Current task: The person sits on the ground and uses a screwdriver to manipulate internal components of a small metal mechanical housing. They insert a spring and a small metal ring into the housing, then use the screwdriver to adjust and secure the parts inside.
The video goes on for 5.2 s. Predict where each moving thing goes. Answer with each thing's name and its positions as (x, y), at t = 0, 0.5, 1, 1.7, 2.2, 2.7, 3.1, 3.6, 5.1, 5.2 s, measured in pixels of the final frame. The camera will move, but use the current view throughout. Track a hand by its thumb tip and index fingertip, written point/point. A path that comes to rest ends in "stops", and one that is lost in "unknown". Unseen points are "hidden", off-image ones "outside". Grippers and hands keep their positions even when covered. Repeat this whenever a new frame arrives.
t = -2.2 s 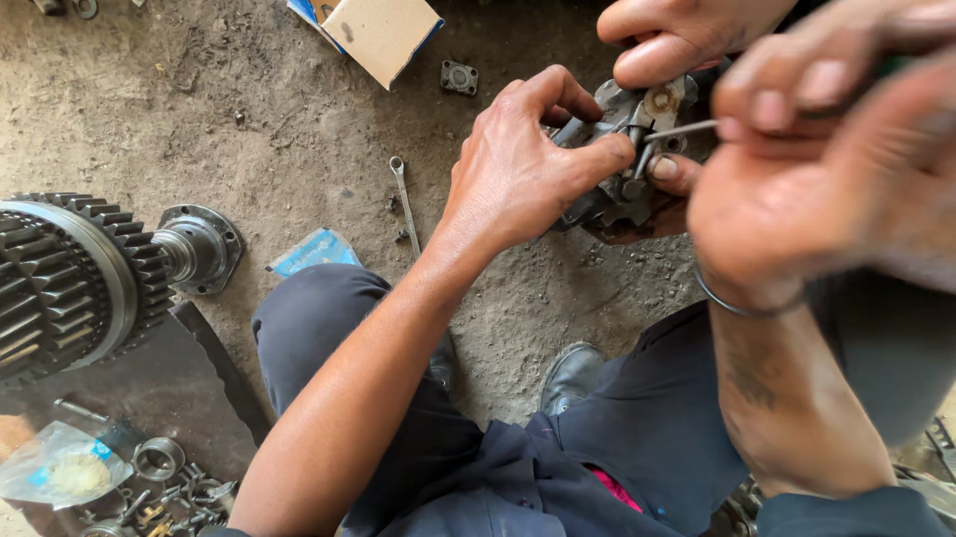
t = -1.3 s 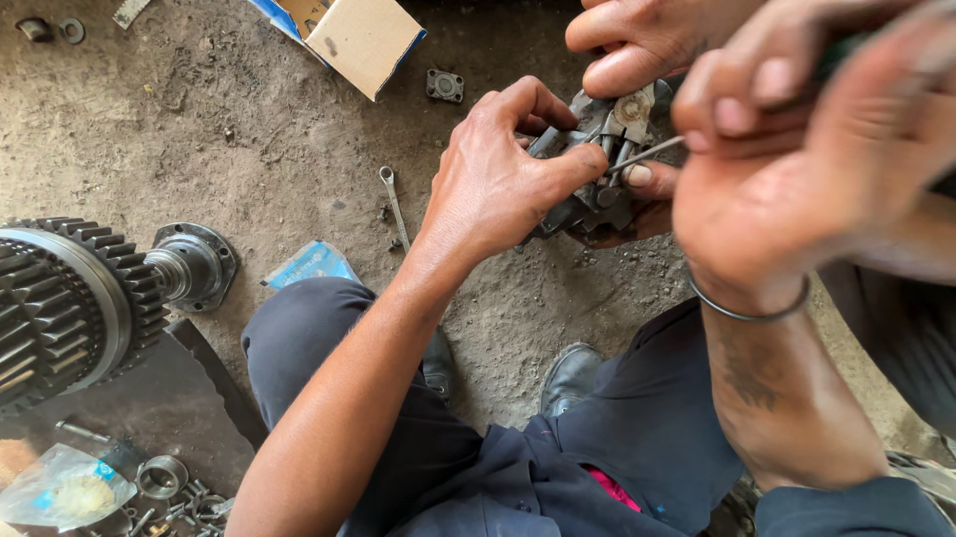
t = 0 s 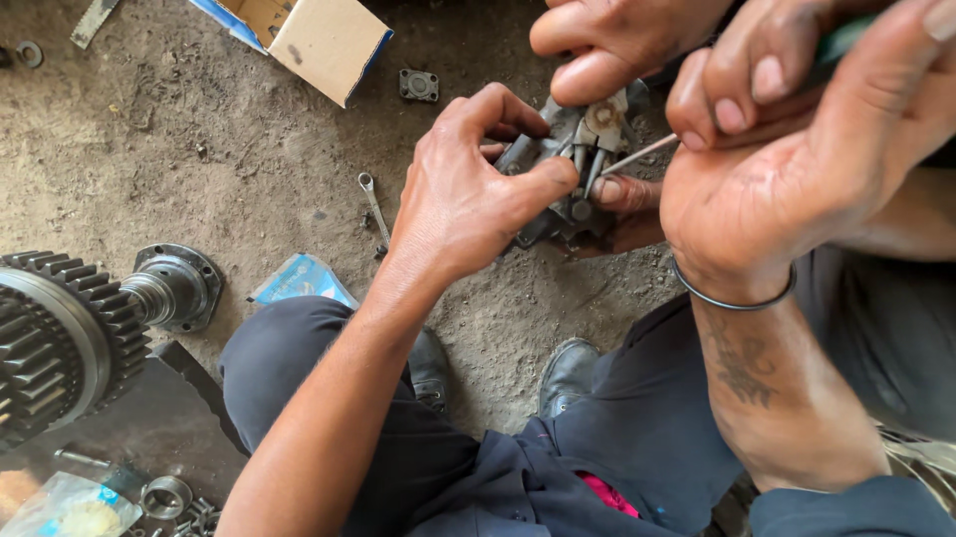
green-handled screwdriver: (732, 107) (756, 123) (760, 137) (748, 109) (767, 119) (761, 137) (746, 127) (788, 130) (638, 149) (640, 161)
small metal mechanical housing: (568, 185) (562, 174) (571, 185) (564, 173) (558, 158) (548, 163) (553, 161) (555, 160) (547, 184) (549, 193)
left hand: (565, 169)/(533, 132) (558, 170)/(533, 129) (566, 181)/(546, 132) (558, 162)/(534, 120) (540, 169)/(538, 108) (532, 151)/(529, 114) (531, 144)/(530, 114) (536, 149)/(532, 107) (493, 84)/(515, 89) (493, 99)/(516, 97)
right hand: (949, 22)/(799, 83) outside/(853, 68) outside/(827, 98) (954, 48)/(789, 90) (953, 77)/(824, 109) (942, 120)/(824, 142) (907, 119)/(806, 137) (927, 117)/(836, 129) (587, 193)/(597, 145) (587, 201)/(597, 154)

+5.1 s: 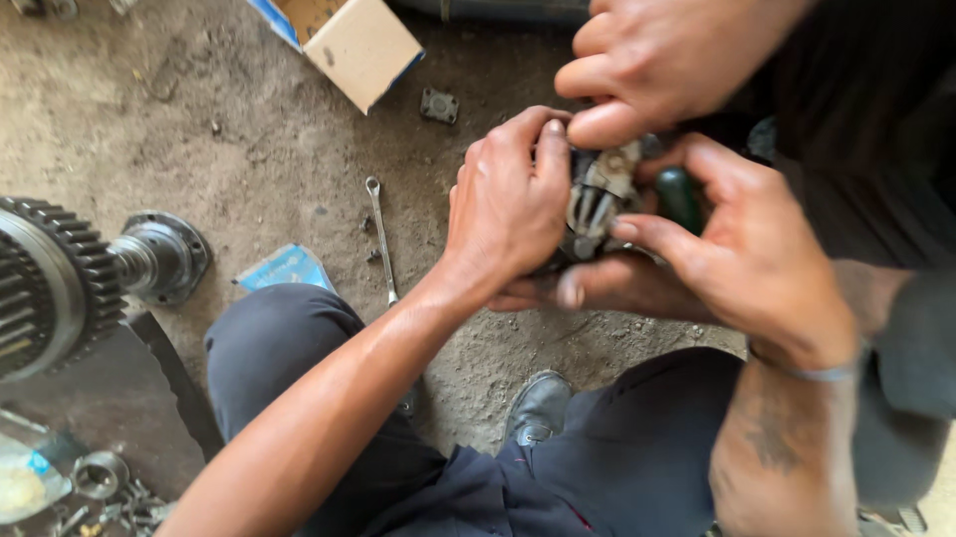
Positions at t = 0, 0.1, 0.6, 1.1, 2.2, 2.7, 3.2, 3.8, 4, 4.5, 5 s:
green-handled screwdriver: (677, 198) (677, 210) (653, 214) (662, 211) (723, 194) (700, 205) (676, 218) (671, 229) (670, 225) stops
small metal mechanical housing: (586, 216) (587, 225) (578, 221) (569, 229) (569, 223) (589, 219) (592, 230) (565, 233) stops
left hand: (554, 119)/(568, 125) (552, 132)/(569, 133) (550, 139)/(566, 126) (571, 161)/(595, 128) (578, 187)/(580, 158) (619, 212)/(605, 151) (611, 221)/(604, 157) (593, 210)/(586, 152) (588, 204)/(585, 152) (567, 176)/(588, 148) (558, 162)/(580, 136)
right hand: (622, 231)/(639, 189) (621, 239)/(637, 197) (612, 238)/(617, 193) (616, 232)/(620, 194) (641, 169)/(650, 148) unknown

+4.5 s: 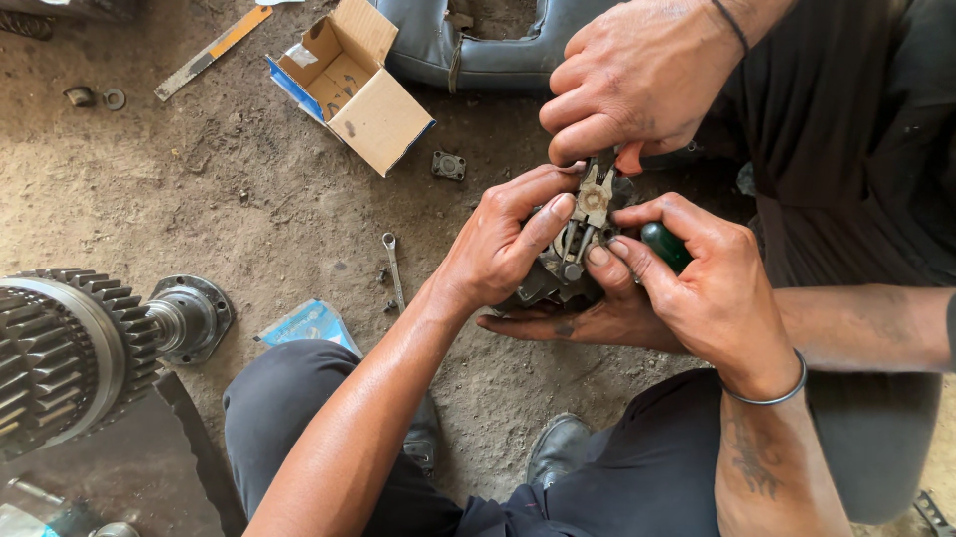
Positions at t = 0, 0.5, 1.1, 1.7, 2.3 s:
green-handled screwdriver: (665, 245) (664, 241) (670, 238) (671, 232) (643, 230)
left hand: (567, 203)/(584, 180) (558, 192)/(577, 170) (561, 205)/(586, 182) (577, 223)/(591, 188) (577, 234)/(601, 205)

